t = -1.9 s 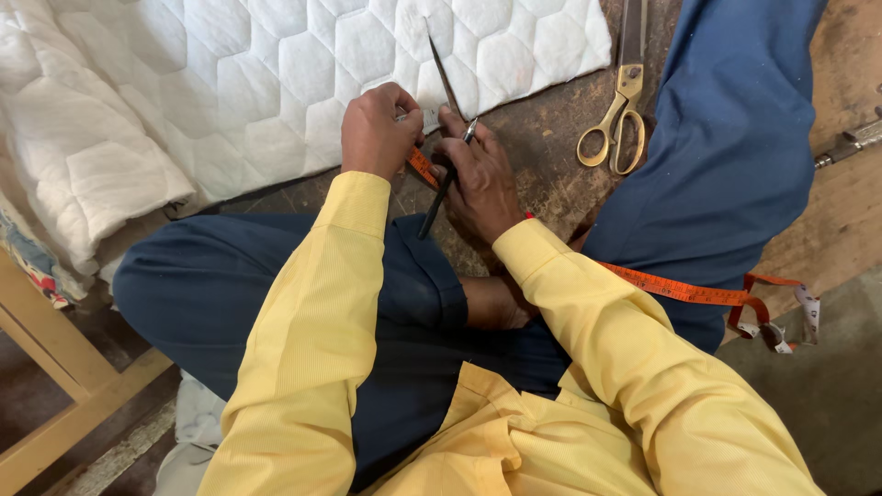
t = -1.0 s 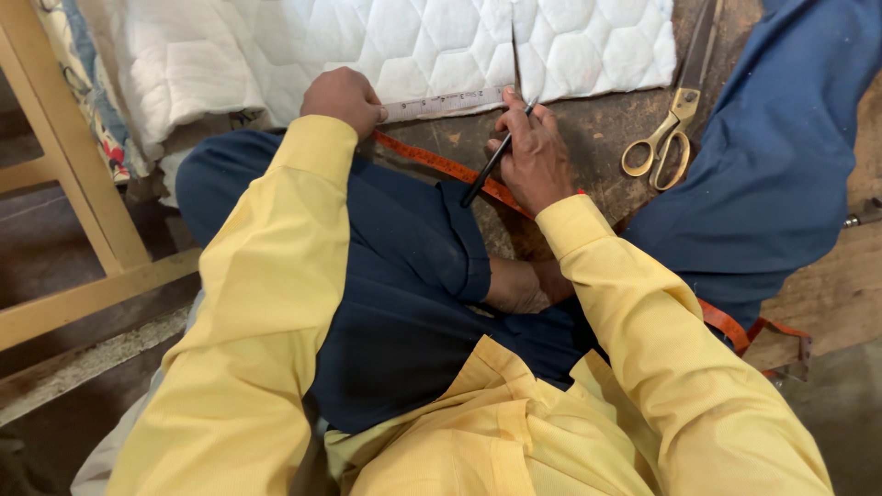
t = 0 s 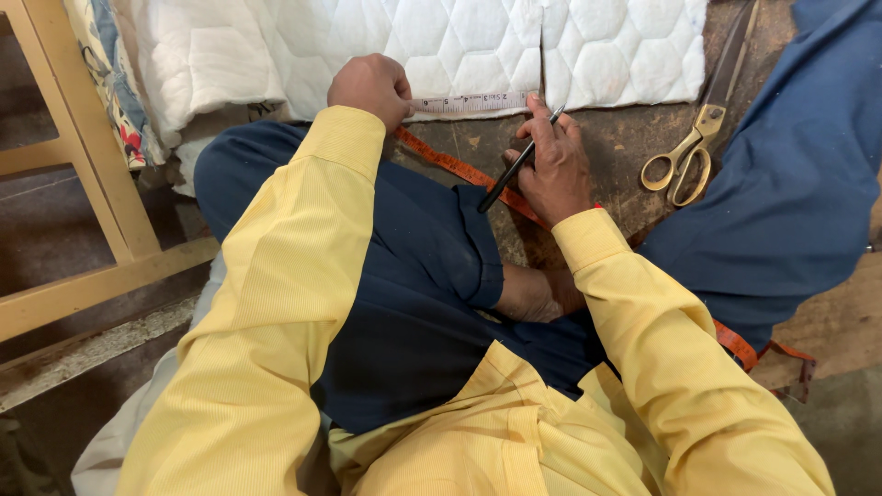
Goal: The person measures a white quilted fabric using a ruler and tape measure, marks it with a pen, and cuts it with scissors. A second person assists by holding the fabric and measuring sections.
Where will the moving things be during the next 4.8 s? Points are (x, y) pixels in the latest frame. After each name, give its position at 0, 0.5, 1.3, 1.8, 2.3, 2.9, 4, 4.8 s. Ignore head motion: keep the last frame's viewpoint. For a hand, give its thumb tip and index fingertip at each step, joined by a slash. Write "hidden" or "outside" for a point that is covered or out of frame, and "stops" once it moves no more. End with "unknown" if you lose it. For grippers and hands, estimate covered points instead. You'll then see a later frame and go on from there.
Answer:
orange and white tape measure: (458, 167) (462, 170) (455, 167) (463, 168) (466, 168) (480, 161) (463, 143) (469, 148)
black pen: (517, 163) (518, 162) (518, 161) (517, 164) (519, 160) (533, 154) (515, 136) (528, 142)
left hand: (411, 108)/(400, 103) (425, 107)/(409, 105) (414, 105)/(411, 102) (412, 104)/(415, 94) (419, 98)/(416, 88) (541, 266)/(513, 261) (430, 101)/(411, 72) (432, 77)/(429, 80)
right hand: (510, 155)/(532, 94) (511, 154)/(531, 96) (512, 152)/(530, 94) (513, 155)/(528, 113) (516, 150)/(531, 134) (533, 141)/(547, 120) (511, 128)/(522, 108) (521, 135)/(535, 119)

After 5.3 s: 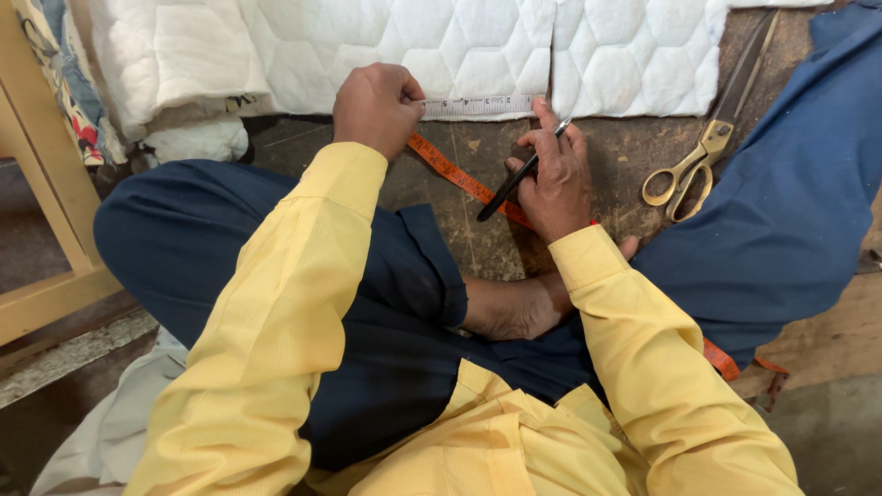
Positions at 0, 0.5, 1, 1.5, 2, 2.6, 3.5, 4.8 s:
orange and white tape measure: (462, 178) (458, 166) (458, 168) (461, 214) (449, 222) (446, 203) (448, 211) (457, 193)
black pen: (522, 171) (521, 172) (519, 172) (518, 219) (517, 215) (508, 194) (507, 199) (516, 203)
left hand: (416, 103)/(416, 101) (402, 102)/(406, 97) (416, 106)/(411, 104) (414, 146)/(409, 147) (410, 171)/(406, 173) (410, 152)/(405, 153) (409, 159)/(405, 160) (413, 131)/(406, 129)
right hand: (514, 163)/(531, 150) (515, 164)/(530, 150) (512, 164)/(528, 151) (520, 203)/(527, 146) (502, 214)/(506, 194) (494, 197)/(502, 181) (495, 199)/(500, 184) (518, 190)/(533, 144)

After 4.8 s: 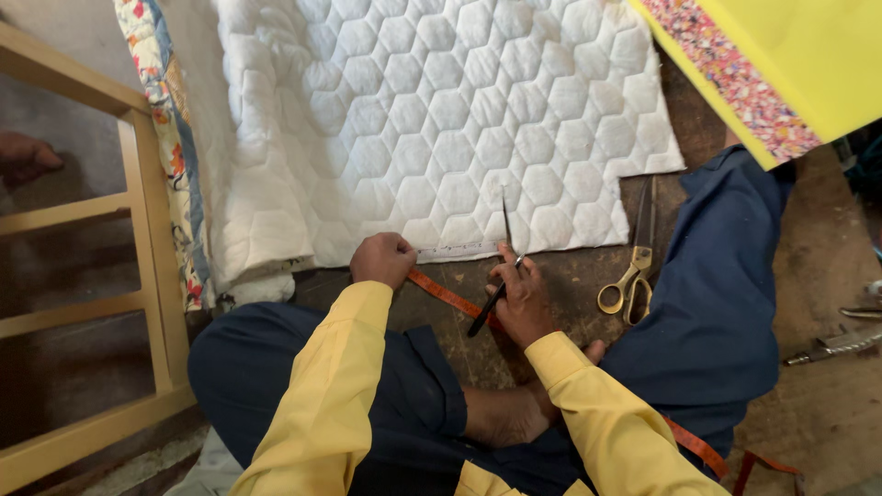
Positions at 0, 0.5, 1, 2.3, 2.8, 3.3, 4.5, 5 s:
left hand: (411, 252)/(406, 252) (410, 252)/(406, 250) (409, 253)/(406, 252) (408, 251)/(406, 251) (408, 251)/(405, 251) (410, 252)/(398, 226) (410, 252)/(404, 251) (409, 253)/(403, 252)
right hand: (495, 287)/(499, 251) (493, 287)/(497, 277) (488, 282)/(494, 276) stops

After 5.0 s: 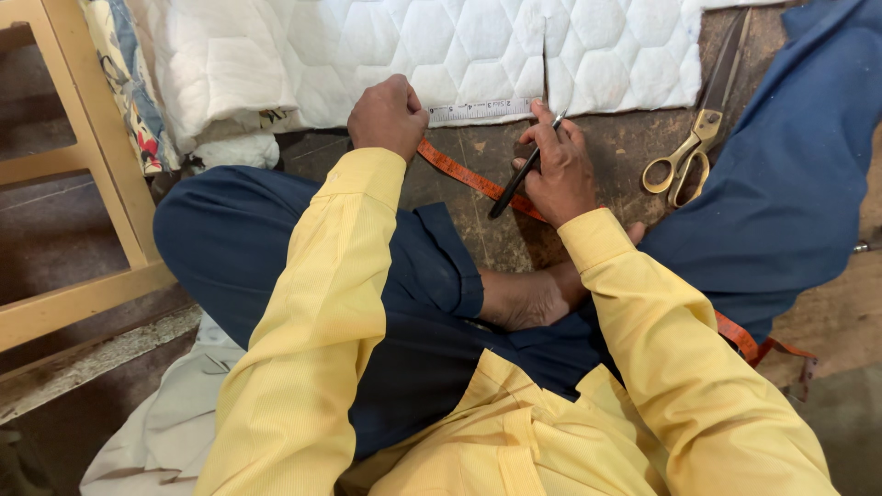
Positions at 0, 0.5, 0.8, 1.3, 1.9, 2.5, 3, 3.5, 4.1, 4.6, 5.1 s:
orange and white tape measure: (466, 175) (467, 175) (465, 176) (469, 173) (476, 174) (471, 174) (471, 175) (472, 175) (472, 176) (480, 186) (485, 185)
left hand: (419, 113)/(412, 112) (419, 113)/(412, 112) (418, 114)/(411, 113) (425, 111)/(415, 110) (430, 110)/(421, 109) (427, 113)/(419, 110) (425, 112)/(419, 112) (426, 112)/(420, 112) (425, 114)/(421, 113) (455, 114)/(463, 108) (453, 162)/(466, 122)

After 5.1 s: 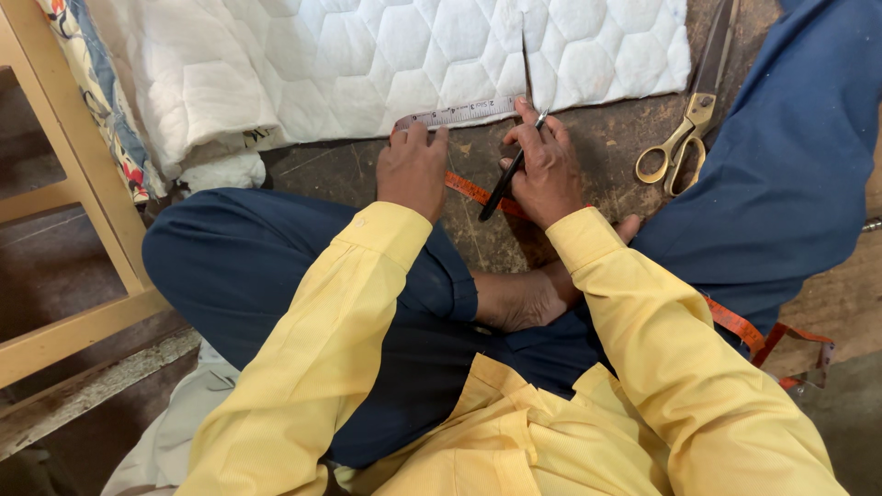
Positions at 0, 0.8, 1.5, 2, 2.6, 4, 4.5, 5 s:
left hand: (431, 167)/(440, 126) (425, 174)/(435, 124) (418, 186)/(412, 127) (413, 180)/(402, 126) (413, 179)/(403, 127) (428, 185)/(431, 128) (430, 181)/(434, 127) (408, 177)/(396, 125)

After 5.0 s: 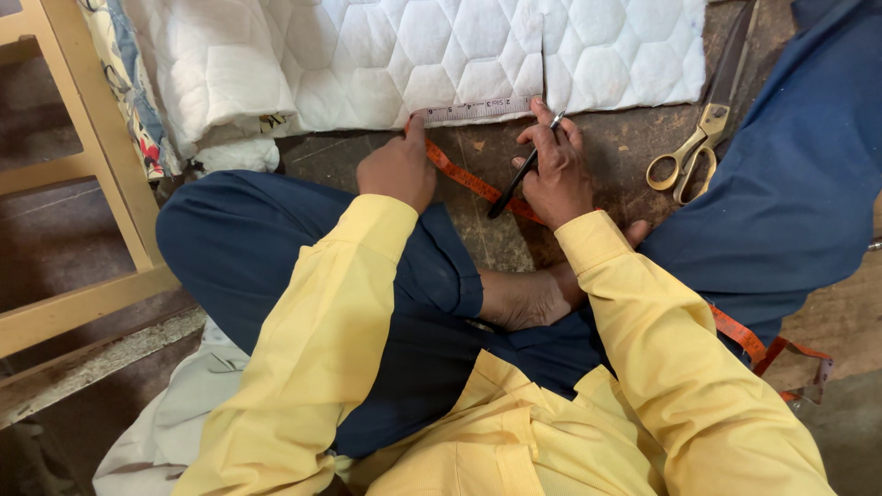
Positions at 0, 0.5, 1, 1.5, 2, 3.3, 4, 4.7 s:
orange and white tape measure: (466, 178) (464, 175) (467, 165) (468, 161) (469, 162) (481, 161) (457, 194) (489, 160)
black pen: (525, 167) (524, 168) (525, 167) (527, 167) (526, 167) (538, 165) (529, 201) (567, 190)
left hand: (424, 167)/(415, 114) (417, 126)/(408, 121) (420, 117)/(400, 107) (423, 112)/(405, 108) (425, 112)/(407, 108) (432, 112)/(416, 104) (403, 128)/(395, 130) (442, 155)/(423, 142)
right hand: (521, 157)/(530, 143) (520, 159)/(528, 143) (524, 160)/(530, 142) (525, 157)/(532, 142) (527, 159)/(532, 141) (533, 158)/(543, 140) (525, 188)/(538, 138) (533, 189)/(543, 176)

